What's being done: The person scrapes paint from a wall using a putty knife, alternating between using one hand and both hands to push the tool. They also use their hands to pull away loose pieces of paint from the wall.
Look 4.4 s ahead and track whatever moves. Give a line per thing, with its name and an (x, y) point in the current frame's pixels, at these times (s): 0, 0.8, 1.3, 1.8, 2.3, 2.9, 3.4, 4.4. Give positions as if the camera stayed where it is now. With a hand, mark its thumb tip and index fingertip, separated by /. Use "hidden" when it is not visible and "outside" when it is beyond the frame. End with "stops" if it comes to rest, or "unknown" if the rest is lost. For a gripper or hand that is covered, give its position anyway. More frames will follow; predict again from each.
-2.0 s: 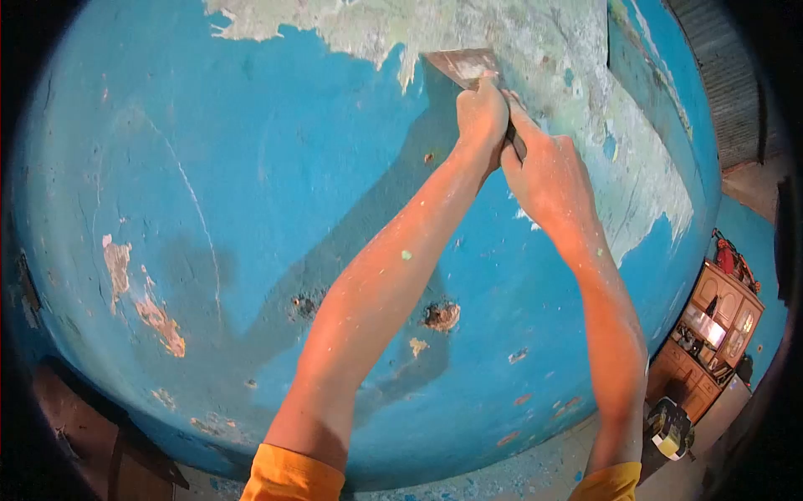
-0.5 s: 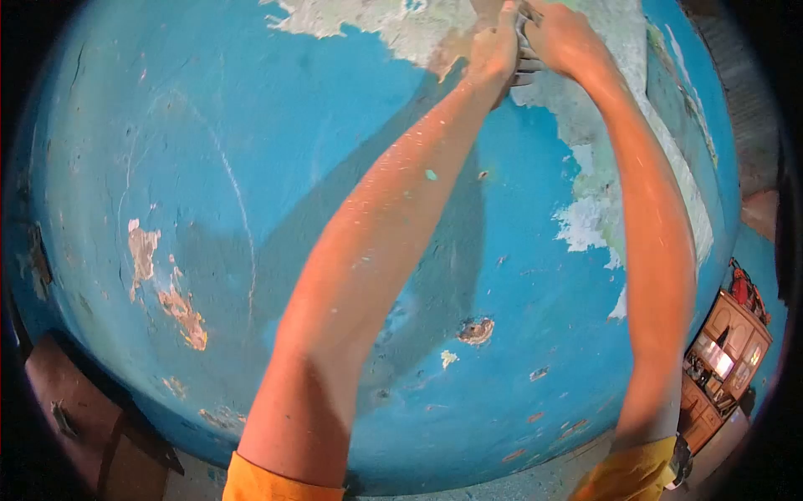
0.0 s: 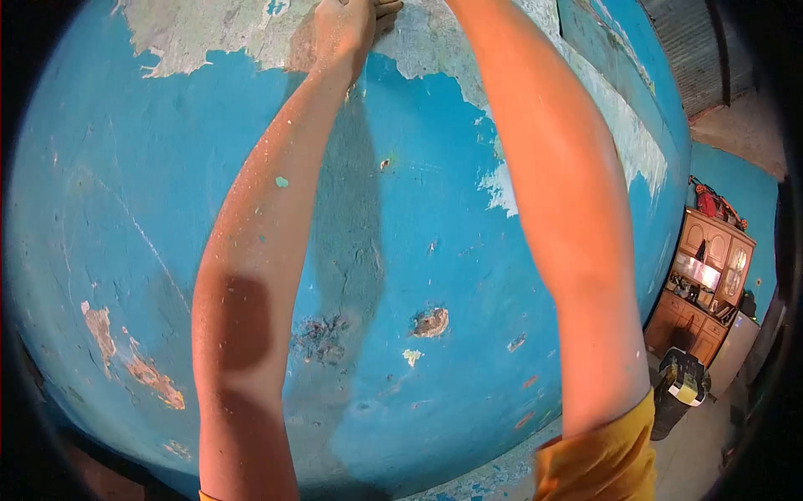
metal putty knife with dark handle: hidden hidden (487, 41) (490, 82) (492, 108) (492, 134) (437, 101) (395, 137)

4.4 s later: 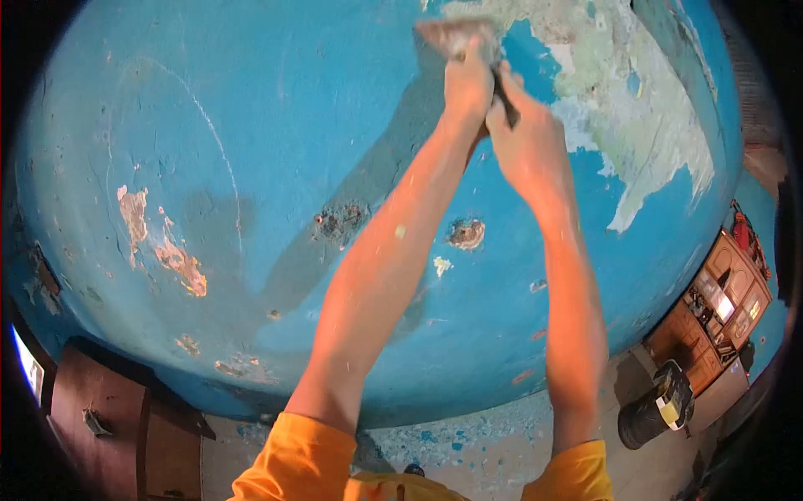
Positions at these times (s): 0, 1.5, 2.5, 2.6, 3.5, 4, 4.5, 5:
metal putty knife with dark handle: (467, 48) (462, 42) (529, 39) (500, 22) (539, 39) (504, 30) (516, 33) (479, 20)
left hand: (475, 41)/(489, 53) (465, 29)/(481, 43) (535, 25)/(543, 41) (517, 13)/(539, 31) (552, 30)/(571, 32) (534, 31)/(556, 36) (548, 40)/(569, 51) (498, 12)/(518, 17)
right hand: (497, 99)/(500, 67) (499, 91)/(496, 64) (572, 69)/(565, 49) (559, 57)/(552, 37) (577, 61)/(568, 42) (556, 58)/(547, 40) (562, 64)/(553, 45) (526, 39)/(522, 20)

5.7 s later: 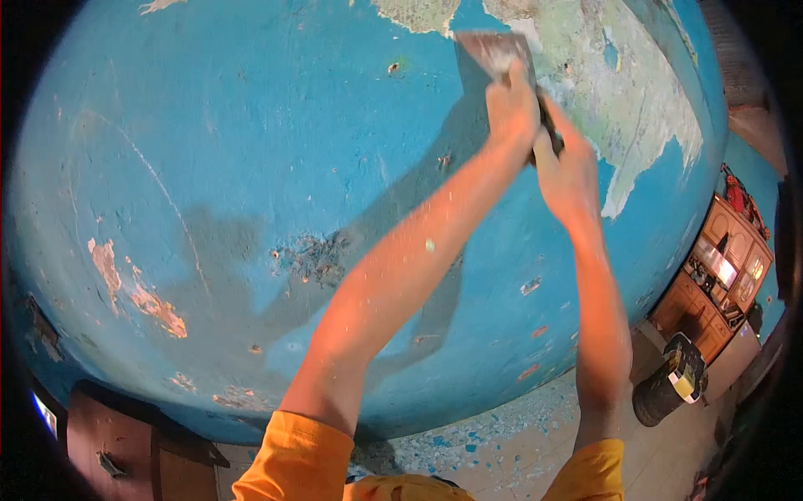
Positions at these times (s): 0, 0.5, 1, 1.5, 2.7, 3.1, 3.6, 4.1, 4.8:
metal putty knife with dark handle: (506, 63) (511, 31) (512, 105) (519, 131) (577, 74) (579, 90) (581, 92) (586, 81) (600, 75)
left hand: (516, 52)/(534, 83) (512, 39)/(523, 72) (523, 102)/(524, 128) (529, 115)/(528, 141) (581, 68)/(555, 74) (575, 83)/(552, 91) (586, 100)/(575, 111) (580, 90)/(579, 51) (604, 91)/(593, 51)
right hand: (540, 120)/(541, 89) (524, 97)/(531, 77) (529, 166)/(531, 137) (538, 186)/(540, 156) (600, 116)/(597, 90) (605, 128)/(604, 99) (606, 155)/(613, 125) (617, 100)/(640, 97) (622, 103)/(639, 97)

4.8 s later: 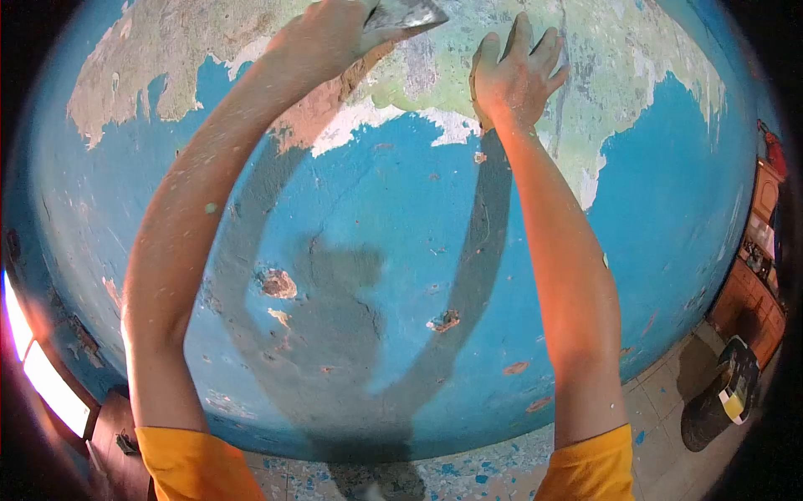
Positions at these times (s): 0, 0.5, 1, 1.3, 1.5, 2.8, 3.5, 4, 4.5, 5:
metal putty knife with dark handle: (395, 18) (413, 21) (389, 45) (409, 30) (371, 58) (394, 39) (416, 64) (430, 24) (330, 47) (277, 125)
left hand: (404, 35)/outside (406, 25)/(367, 2) (381, 45)/outside (412, 29)/outside (375, 68)/(337, 26) (402, 42)/(382, 15) (427, 75)/(412, 27) (432, 48)/(398, 5) (309, 97)/(307, 46) (277, 133)/(233, 104)
right hand: (490, 34)/(527, 12) (489, 35)/(528, 13) (499, 42)/(539, 24) (500, 38)/(539, 21) (500, 40)/(541, 23) (494, 51)/(534, 32) (491, 57)/(531, 32) (493, 56)/(528, 29) (484, 58)/(521, 30) (482, 58)/(522, 29)

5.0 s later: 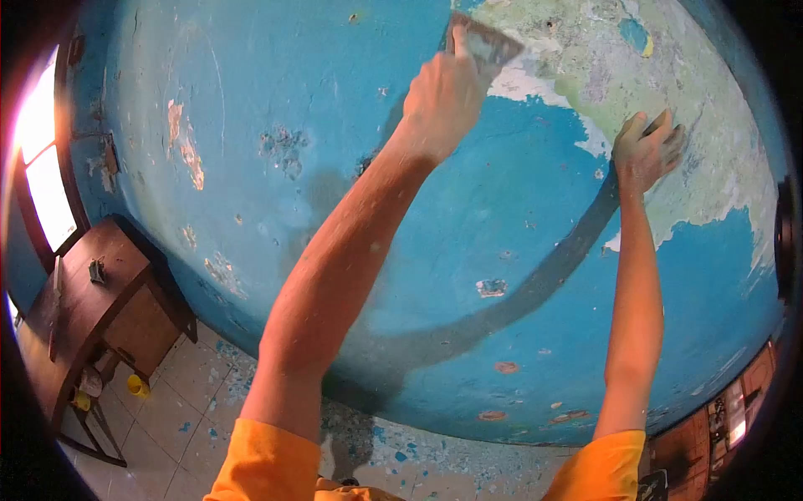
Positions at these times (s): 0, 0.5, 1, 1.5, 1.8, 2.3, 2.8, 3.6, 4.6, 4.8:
metal putty knife with dark handle: (482, 53) (419, 13) outside (353, 22) (354, 8) outside outside outside outside outside
left hand: (481, 58)/(451, 12) (432, 20)/outside (370, 8)/outside (355, 26)/outside (358, 11)/outside outside (362, 5)/outside outside outside outside
right hand: (639, 109)/(673, 108) (512, 16)/outside outside outside outside outside outside (326, 8)/(358, 15) (320, 8)/outside (324, 2)/outside

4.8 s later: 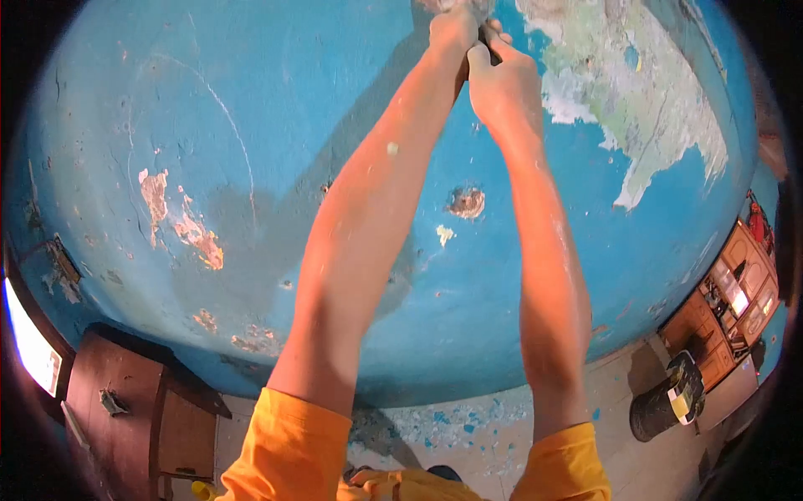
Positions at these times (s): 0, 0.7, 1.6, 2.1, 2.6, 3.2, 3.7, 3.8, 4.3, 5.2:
metal putty knife with dark handle: (469, 10) (433, 15) outside (444, 12) (440, 7) (456, 19) (471, 1) (472, 3) (511, 11) (498, 8)
left hand: (464, 5)/(479, 10) (440, 5)/(451, 20) outside/(457, 5) outside/(465, 20) outside/(460, 18) (449, 4)/(486, 26) outside/(513, 3) outside outside outside/(557, 4)
right hand: (481, 48)/(483, 30) (418, 54)/(436, 40) (453, 24)/(461, 10) (456, 53)/(465, 32) (448, 59)/(459, 42) (475, 58)/(481, 33) (532, 41)/(523, 15) (540, 38)/(529, 11) (569, 38)/(551, 9) (565, 37)/(552, 9)

